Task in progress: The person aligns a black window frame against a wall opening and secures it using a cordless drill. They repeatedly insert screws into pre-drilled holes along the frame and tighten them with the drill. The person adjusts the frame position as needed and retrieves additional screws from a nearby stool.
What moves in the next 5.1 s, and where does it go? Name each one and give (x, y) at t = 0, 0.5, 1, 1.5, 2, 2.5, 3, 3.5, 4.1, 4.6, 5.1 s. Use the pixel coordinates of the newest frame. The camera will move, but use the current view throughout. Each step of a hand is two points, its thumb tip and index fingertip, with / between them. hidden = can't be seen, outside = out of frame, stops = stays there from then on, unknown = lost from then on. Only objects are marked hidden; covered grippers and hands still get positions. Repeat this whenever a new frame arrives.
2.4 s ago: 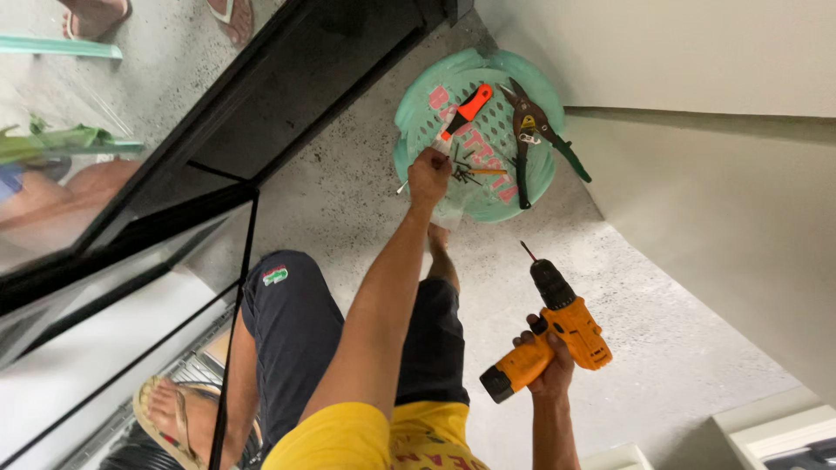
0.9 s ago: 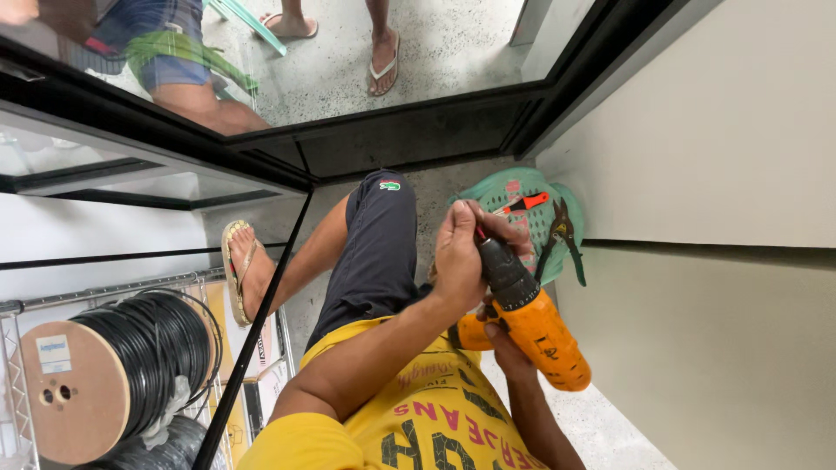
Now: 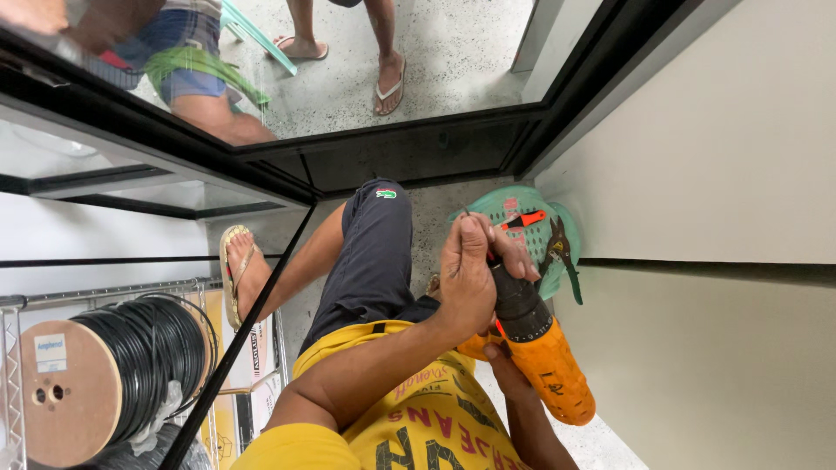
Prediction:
orange cordless drill: (538, 350) (525, 354) (528, 338) (541, 301) (504, 286) (447, 215) (357, 197) (340, 180) (313, 162) (292, 155) (234, 149)
long black frame strip: (243, 334) (243, 334) (243, 334) (266, 379) (248, 361) (7, 89) outside outside (25, 108) (39, 126) (58, 130)
small dark screw: (468, 214) (487, 211) (467, 223) (467, 209) (422, 200) (362, 155) (255, 174) (235, 180) (212, 193) (197, 191) (126, 165)
left hand: (466, 221)/(490, 237) (483, 214)/(501, 236) (446, 206)/(474, 213) (233, 356)/(224, 350) (112, 353)/(141, 329) outside outside outside outside outside outside
right hand: (484, 346)/(498, 322) (492, 339)/(514, 312) (488, 331)/(514, 305) (502, 314)/(513, 278) (470, 303)/(476, 269) (423, 224)/(426, 195) (344, 224)/(338, 202) (333, 211)/(326, 192) (315, 193)/(307, 178) (296, 188)/(289, 174) (237, 179)/(231, 156)

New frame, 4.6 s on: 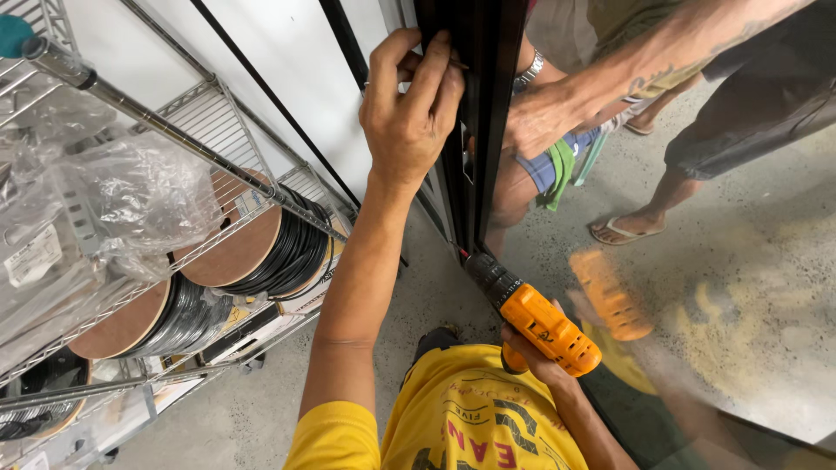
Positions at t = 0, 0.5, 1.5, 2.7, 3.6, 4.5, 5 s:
orange cordless drill: (533, 316) (512, 276) (500, 260) (517, 280) (514, 295) (527, 301) (542, 284)
long black frame strip: (444, 104) (437, 118) (432, 107) (441, 117) (446, 154) (446, 165) (446, 178)
small dark screw: (453, 244) (449, 196) (453, 175) (458, 198) (455, 223) (460, 234) (482, 192)
left hand: (451, 54)/(448, 30) (444, 37)/(435, 41) (402, 73)/(403, 61) (448, 61)/(429, 61) (450, 145)/(439, 152) (453, 134)/(438, 140) (466, 130)/(453, 127)
right hand: (503, 335)/(513, 320) (485, 290)/(504, 275) (476, 271)/(496, 257) (492, 289)/(515, 277) (490, 309)/(509, 294) (506, 316)/(530, 302) (511, 295)/(541, 284)

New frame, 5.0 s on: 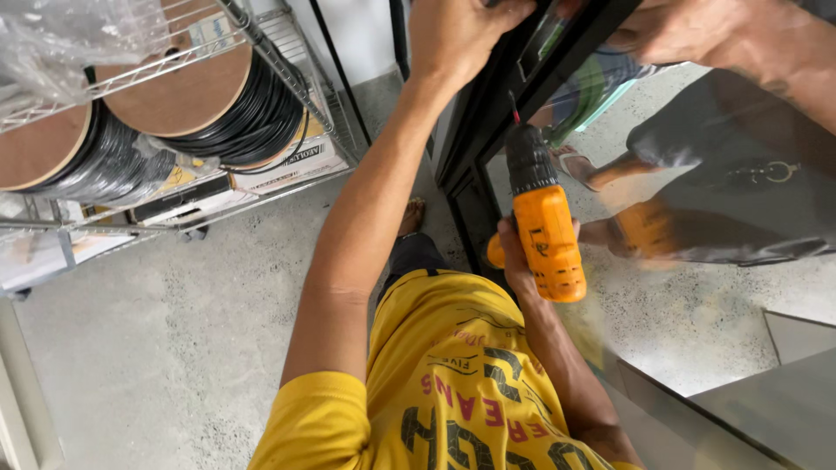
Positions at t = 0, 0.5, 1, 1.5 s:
orange cordless drill: (542, 222) (526, 185) (543, 190) (538, 187)
long black frame strip: (494, 59) (500, 41) (504, 38) (508, 19)
small dark screw: (512, 98) (516, 60) (528, 53) (524, 54)
left hand: (530, 3)/outside (512, 20)/(483, 6) (428, 174)/(422, 162) (449, 113)/(453, 110)
right hand: (505, 226)/(540, 222) (489, 183)/(526, 181) (503, 189)/(542, 185) (499, 190)/(529, 185)

